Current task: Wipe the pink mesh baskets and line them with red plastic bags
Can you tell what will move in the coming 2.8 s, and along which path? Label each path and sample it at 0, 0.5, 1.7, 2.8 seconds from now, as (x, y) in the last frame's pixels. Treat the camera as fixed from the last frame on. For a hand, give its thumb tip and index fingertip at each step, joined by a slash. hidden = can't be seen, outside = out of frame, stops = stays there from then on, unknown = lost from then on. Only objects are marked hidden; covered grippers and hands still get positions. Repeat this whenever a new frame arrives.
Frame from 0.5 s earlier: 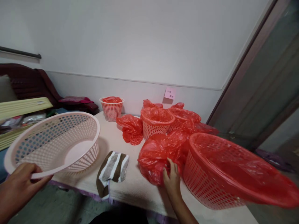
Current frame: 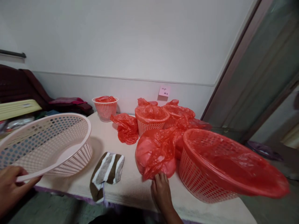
pale pink mesh basket: hidden (50, 146) (61, 156) (96, 196)
brown and white striped cloth: (107, 172) (107, 172) (113, 177) (146, 202)
right hand: (157, 181)/(153, 177) (141, 200)/(137, 198) (124, 173)/(121, 172) (154, 197)/(151, 183)

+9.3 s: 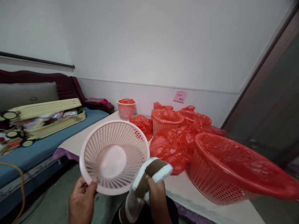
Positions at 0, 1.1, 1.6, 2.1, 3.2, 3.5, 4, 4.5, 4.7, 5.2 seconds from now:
pale pink mesh basket: (114, 157) (136, 178) (137, 177) (138, 176) (141, 178) (138, 175) (139, 174) (135, 171) (132, 171) (138, 176)
brown and white striped cloth: (147, 182) (134, 167) (133, 159) (132, 152) (128, 167) (121, 179) (127, 193) (115, 180) (114, 177) (124, 174)
left hand: (97, 175)/(94, 174) (108, 182)/(107, 193) unknown
right hand: (146, 175)/(147, 167) (135, 152)/(134, 152) unknown

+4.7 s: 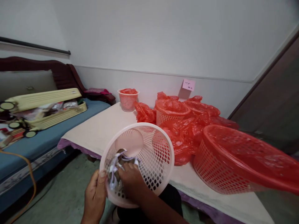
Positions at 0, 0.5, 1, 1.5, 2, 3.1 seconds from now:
pale pink mesh basket: (137, 164) (144, 169) (146, 163) (144, 165) (147, 170) (145, 170)
brown and white striped cloth: (118, 169) (128, 165) (128, 180) (124, 169) hidden (132, 163)
left hand: (105, 171)/(108, 179) (113, 170)/(115, 174) (116, 157)/(113, 168) (112, 167)/(112, 177) (116, 169)/(117, 173) (113, 168)/(113, 180)
right hand: (121, 178)/(117, 168) (127, 178)/(125, 175) (128, 192)/(125, 182) (124, 178)/(123, 173) unknown

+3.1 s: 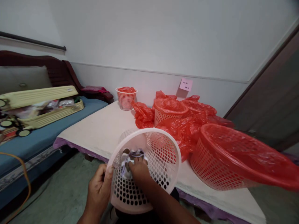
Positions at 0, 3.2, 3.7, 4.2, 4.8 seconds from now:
pale pink mesh basket: (143, 169) hidden hidden (139, 167) (139, 161)
brown and white striped cloth: (130, 162) hidden (122, 159) (124, 168) (128, 183)

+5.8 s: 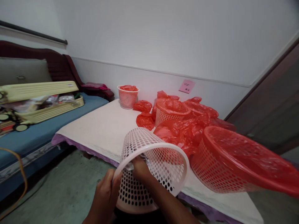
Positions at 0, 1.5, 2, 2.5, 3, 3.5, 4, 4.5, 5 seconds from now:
pale pink mesh basket: (149, 169) (145, 169) (149, 176) (148, 169) (148, 169) (147, 167) (144, 162) (147, 177) (136, 170)
brown and white striped cloth: (134, 162) (117, 182) (130, 166) (129, 186) (128, 180) (131, 193) (123, 183) (140, 160) (138, 180)
left hand: (118, 174)/(117, 183) (107, 169)/(106, 181) (113, 169)/(113, 176) (114, 155)/(110, 165) (114, 167)/(114, 172) (113, 157)/(113, 162) (112, 166)/(111, 162) (119, 173)/(121, 162) (103, 160)/(102, 152)
right hand: (133, 167)/(130, 162) (117, 192)/(113, 178) (133, 178)/(130, 172) (132, 202)/(128, 191) (136, 187)/(134, 182) (138, 212)/(136, 205) (125, 203)/(121, 186) (147, 157)/(146, 156) (151, 191)/(146, 185)

